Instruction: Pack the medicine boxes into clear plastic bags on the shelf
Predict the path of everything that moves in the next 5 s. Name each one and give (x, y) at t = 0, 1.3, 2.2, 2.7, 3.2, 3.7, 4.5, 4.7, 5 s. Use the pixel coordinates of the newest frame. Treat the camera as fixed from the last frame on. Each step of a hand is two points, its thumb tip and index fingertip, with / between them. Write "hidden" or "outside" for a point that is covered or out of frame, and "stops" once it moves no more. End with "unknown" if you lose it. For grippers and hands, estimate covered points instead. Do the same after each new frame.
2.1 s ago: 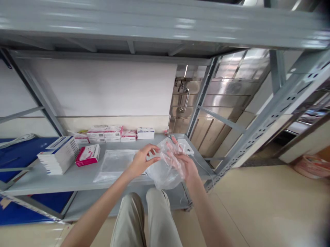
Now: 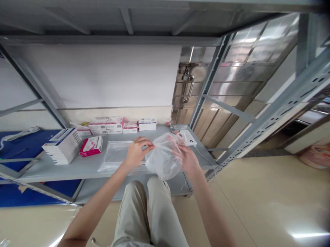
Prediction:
clear plastic bag: (164, 157) (174, 144) (173, 147) (173, 148) (168, 153) (168, 151) (167, 154) stops
left hand: (155, 146)/(153, 147) (164, 146)/(165, 145) (167, 145)/(165, 145) (169, 150)/(165, 145) (162, 148)/(162, 152) (168, 146)/(165, 143) (161, 144)/(165, 142) (163, 146)/(162, 141) (163, 145)/(162, 142)
right hand: (176, 145)/(174, 133) (176, 145)/(174, 138) (176, 144)/(175, 135) (177, 144)/(175, 139) (179, 144)/(179, 140) (178, 144)/(175, 139) stops

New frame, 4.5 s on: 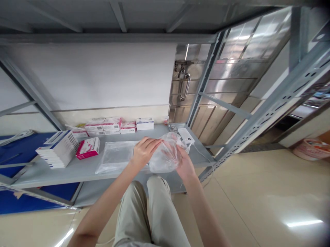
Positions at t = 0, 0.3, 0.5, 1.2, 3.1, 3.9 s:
clear plastic bag: (165, 154) (166, 155) (164, 155) (155, 141) (140, 141) (142, 150)
left hand: (159, 144)/(162, 142) (161, 145)/(160, 141) (161, 144)/(159, 142) (133, 124)/(136, 126) (126, 123)/(126, 124) (140, 152)/(140, 159)
right hand: (176, 144)/(171, 136) (177, 144)/(171, 136) (176, 144)/(170, 136) (199, 138)/(197, 127) (143, 160)/(144, 153) (152, 152)/(149, 147)

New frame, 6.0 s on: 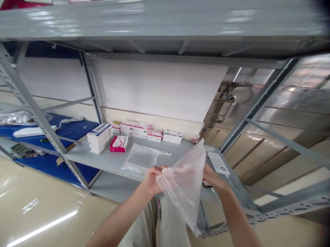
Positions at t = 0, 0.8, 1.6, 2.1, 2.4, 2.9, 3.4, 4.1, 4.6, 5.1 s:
clear plastic bag: (186, 184) (144, 160) (142, 159) (142, 158) (137, 161) (135, 159) (138, 160) stops
small stack of white and blue medicine boxes: (172, 137) (172, 137) (172, 137) (172, 137) (172, 137) (172, 137) (171, 135) (172, 136) (181, 163) (179, 168)
left hand: (157, 171)/(159, 172) (124, 168)/(125, 172) (150, 177)/(151, 166) (159, 175)/(164, 169) (154, 175)/(158, 172) (154, 178)/(159, 167) (143, 132)/(143, 128) (144, 136)/(146, 137) (178, 155)/(178, 152) (176, 157)/(177, 158)
right hand: (194, 173)/(186, 157) (152, 144)/(152, 144) (148, 146)/(147, 144) unknown

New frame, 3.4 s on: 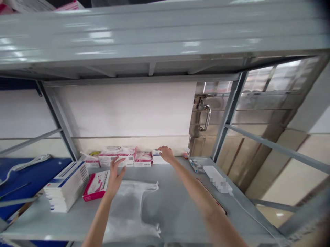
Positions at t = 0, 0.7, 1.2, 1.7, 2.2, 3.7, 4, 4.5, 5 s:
small stack of white and blue medicine boxes: (160, 157) (162, 158) (179, 197) (179, 207) (181, 206) (177, 201) (177, 199) stops
clear plastic bag: hidden hidden hidden hidden (184, 203) (185, 233) stops
left hand: (125, 166)/(125, 160) (128, 170)/(132, 170) (173, 188)/(172, 182) (172, 191)/(173, 192) (154, 183)/(150, 185) (156, 192)/(159, 188) (158, 192)/(161, 191) stops
right hand: (161, 152)/(158, 150) (164, 152)/(162, 153) (181, 181)/(176, 180) (189, 190)/(182, 189) (209, 183)/(204, 185) (199, 203)/(196, 197) (196, 199)/(193, 193) (198, 204)/(195, 194) (195, 201)/(189, 186)

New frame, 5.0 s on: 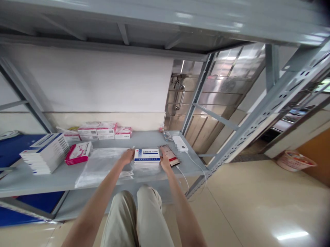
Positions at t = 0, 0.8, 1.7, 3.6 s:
small stack of white and blue medicine boxes: (147, 158) (141, 158) (147, 153) (31, 146)
left hand: (134, 154)/(136, 155) (133, 160)/(136, 158) (139, 163)/(134, 146) (39, 153)/(13, 151)
right hand: (160, 157)/(158, 149) (149, 166)/(146, 148) (152, 157)/(147, 136) (48, 136)/(21, 137)

